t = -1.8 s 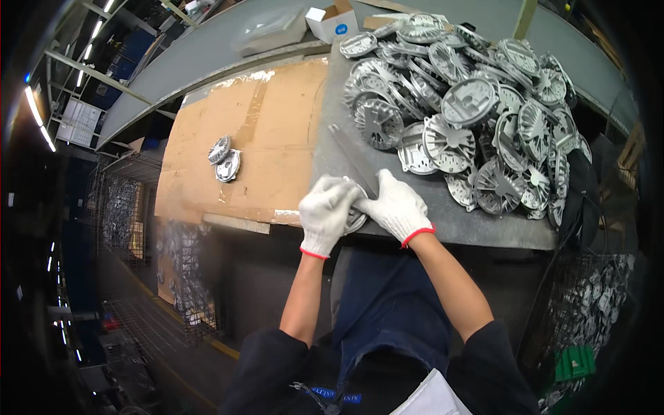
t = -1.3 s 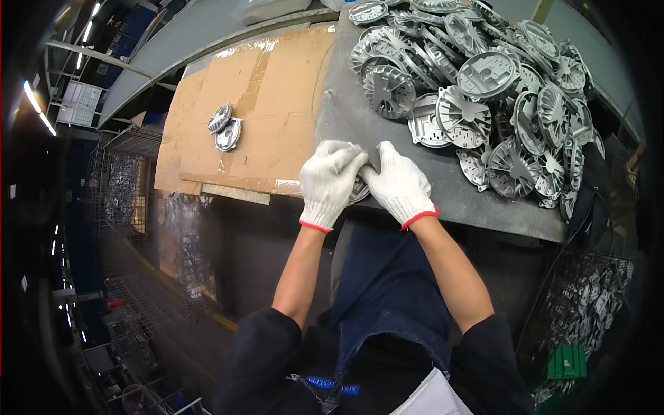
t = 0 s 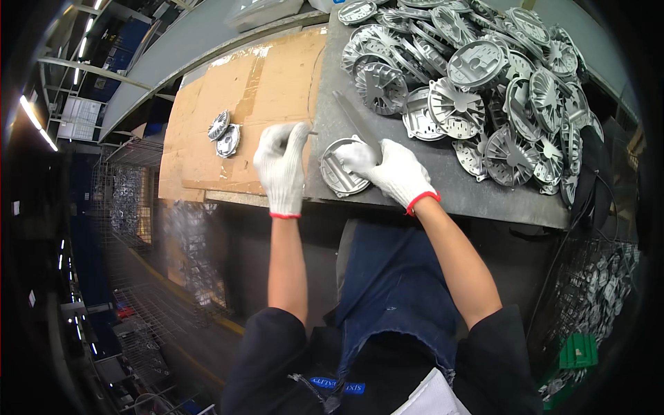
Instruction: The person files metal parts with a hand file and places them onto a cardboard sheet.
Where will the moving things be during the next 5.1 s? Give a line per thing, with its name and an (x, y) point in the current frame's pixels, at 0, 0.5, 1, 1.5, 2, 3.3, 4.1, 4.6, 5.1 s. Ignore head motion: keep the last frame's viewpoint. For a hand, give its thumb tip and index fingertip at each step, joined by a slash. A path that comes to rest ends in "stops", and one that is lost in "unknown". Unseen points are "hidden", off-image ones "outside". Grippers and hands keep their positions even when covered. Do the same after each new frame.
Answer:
long flat hand file: (358, 124) (368, 127) (371, 74) (369, 117) (368, 146) (415, 143) (361, 127) (358, 124) (360, 122)
small metal punch pin: (312, 133) hidden hidden hidden hidden hidden hidden hidden (351, 198)
left hand: (316, 132)/(317, 133) (361, 151)/(361, 150) (370, 158)/(365, 153) (372, 158)/(366, 153) (372, 164)/(366, 157) (371, 171)/(368, 159) (305, 146)/(325, 147) (313, 171)/(333, 176) (322, 190)/(347, 185)
right hand: (353, 169)/(378, 161) (360, 177)/(386, 157) (402, 155)/(405, 153) (398, 171)/(410, 166) (402, 183)/(415, 177) (411, 195)/(433, 182) (359, 176)/(391, 154) (359, 172)/(391, 146) (360, 171)/(390, 145)

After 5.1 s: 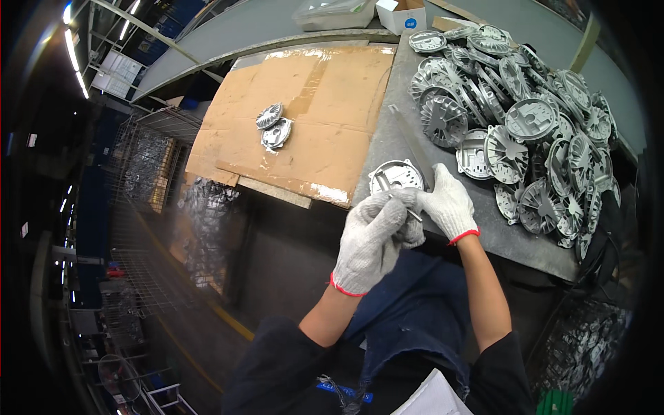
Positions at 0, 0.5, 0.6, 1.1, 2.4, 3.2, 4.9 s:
long flat hand file: (414, 145) (460, 154) (466, 152) (484, 156) (437, 158) (450, 151) (477, 145)
small metal punch pin: (413, 215) (412, 220) (421, 220) (434, 227) (421, 246) hidden (380, 153)
left hand: (389, 202)/(410, 202) (404, 224)/(410, 208) (412, 224)/(418, 209) (422, 232)/(425, 216) (410, 214)/(421, 234) (421, 242)/(425, 244) (379, 155)/(372, 152)
right hand: (406, 192)/(435, 174) (425, 223)/(430, 214) (425, 228)/(429, 215) (433, 232)/(435, 224) (437, 236)/(444, 235) (435, 247)/(431, 231) (461, 206)/(463, 205)

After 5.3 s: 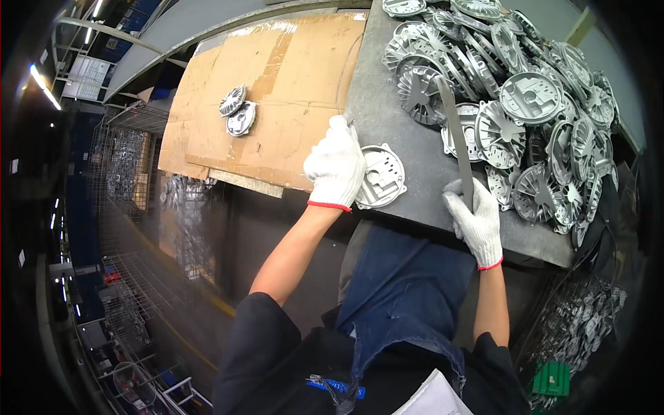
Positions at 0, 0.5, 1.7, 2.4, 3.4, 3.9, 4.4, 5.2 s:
long flat hand file: (459, 140) (469, 101) (450, 76) (450, 110) (458, 151) (457, 150) (457, 151) (452, 151)
small metal punch pin: (351, 124) (353, 128) hidden (288, 142) (399, 158) (404, 161) (391, 121) (397, 137)
round finned aluminum casting: (376, 176) (373, 181) (240, 120) (244, 127) stops
round finned aluminum casting: (424, 95) (424, 95) (404, 153) (400, 174) (391, 161) stops
left hand: (353, 129)/(343, 128) (353, 137)/(345, 130) (252, 89)/(245, 89) (290, 143)/(293, 143) (399, 169)/(390, 142) (402, 175)/(395, 151) (399, 128)/(389, 109) (402, 144)/(394, 119)
right hand: (446, 196)/(447, 192) (448, 169)/(455, 160) (431, 127)/(439, 130) (430, 148)/(437, 148) (442, 196)/(441, 186) stops

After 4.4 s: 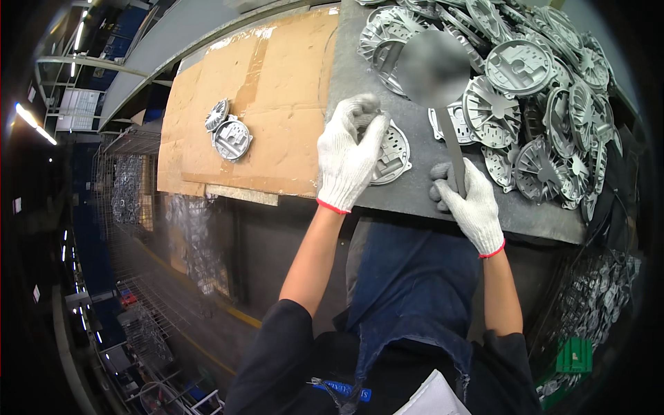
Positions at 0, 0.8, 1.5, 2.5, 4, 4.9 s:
long flat hand file: (449, 135) (443, 136) (460, 105) (470, 114) (482, 126) (451, 139)
small metal punch pin: (373, 113) (383, 129) (412, 209) (412, 237) (401, 220) (386, 130)
left hand: (383, 120)/(370, 101) (389, 135)/(378, 110) (401, 219)/(381, 138) (400, 238)/(411, 159) (386, 216)/(377, 185) (390, 135)/(384, 121)
right hand: (437, 182)/(437, 175) (435, 184)/(436, 177) (413, 211)/(425, 187) (414, 242)/(424, 211) (403, 225)/(418, 207) (442, 196)/(461, 189)

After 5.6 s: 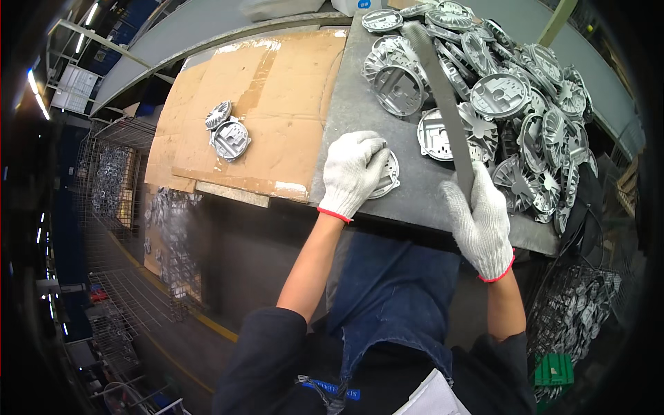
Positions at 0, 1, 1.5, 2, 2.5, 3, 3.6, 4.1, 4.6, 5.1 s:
long flat hand file: (447, 109) (387, 137) (389, 139) (390, 136) (395, 164) (382, 139) (382, 139) (414, 160) (429, 129) (413, 147)
left hand: (386, 153)/(381, 147) (383, 160)/(382, 153) (379, 137)/(378, 133) (383, 160)/(381, 154) (388, 166)/(385, 159) (388, 170)/(387, 165) (363, 133)/(367, 131) (386, 172)/(385, 167) (393, 179)/(391, 172) (395, 180)/(392, 173)
right hand: (439, 187)/(454, 171) (373, 181)/(406, 177) (376, 185)/(403, 180) (381, 180)/(400, 178) (415, 202)/(431, 198) (377, 182)/(406, 174) (375, 183)/(400, 177) (408, 211)/(427, 195) (425, 212)/(443, 198) (410, 208)/(435, 198)

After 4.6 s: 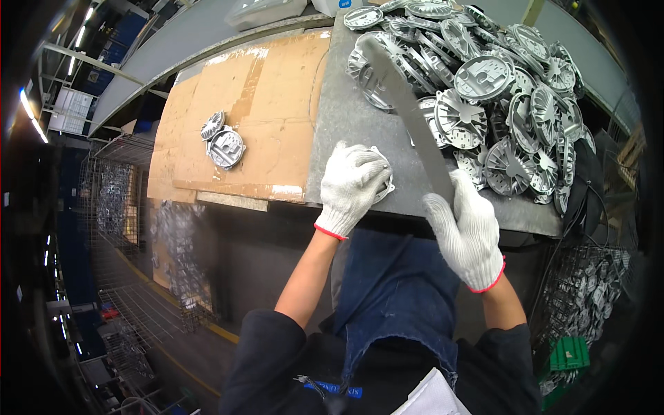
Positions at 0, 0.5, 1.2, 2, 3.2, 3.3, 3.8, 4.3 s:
long flat hand file: (413, 119) (402, 140) (377, 138) (417, 146) (415, 127) (413, 127) (422, 123) (419, 127)
round finned aluminum casting: (366, 176) (367, 177) (366, 177) (374, 196) (255, 116) stops
round finned aluminum casting: (383, 86) (383, 86) (383, 86) (383, 86) (376, 51) (371, 70) (357, 177) (359, 178)
left hand: (386, 173)/(383, 166) (388, 174)/(384, 168) (365, 166)/(368, 160) (333, 152)/(335, 152) (375, 47)/(372, 40) (380, 52)/(374, 47) (345, 112)/(339, 110) (360, 185)/(360, 175)
right hand: (416, 202)/(434, 187) (404, 200)/(428, 188) (374, 177)/(394, 174) (390, 206)/(414, 194) (395, 178)/(409, 179) stops

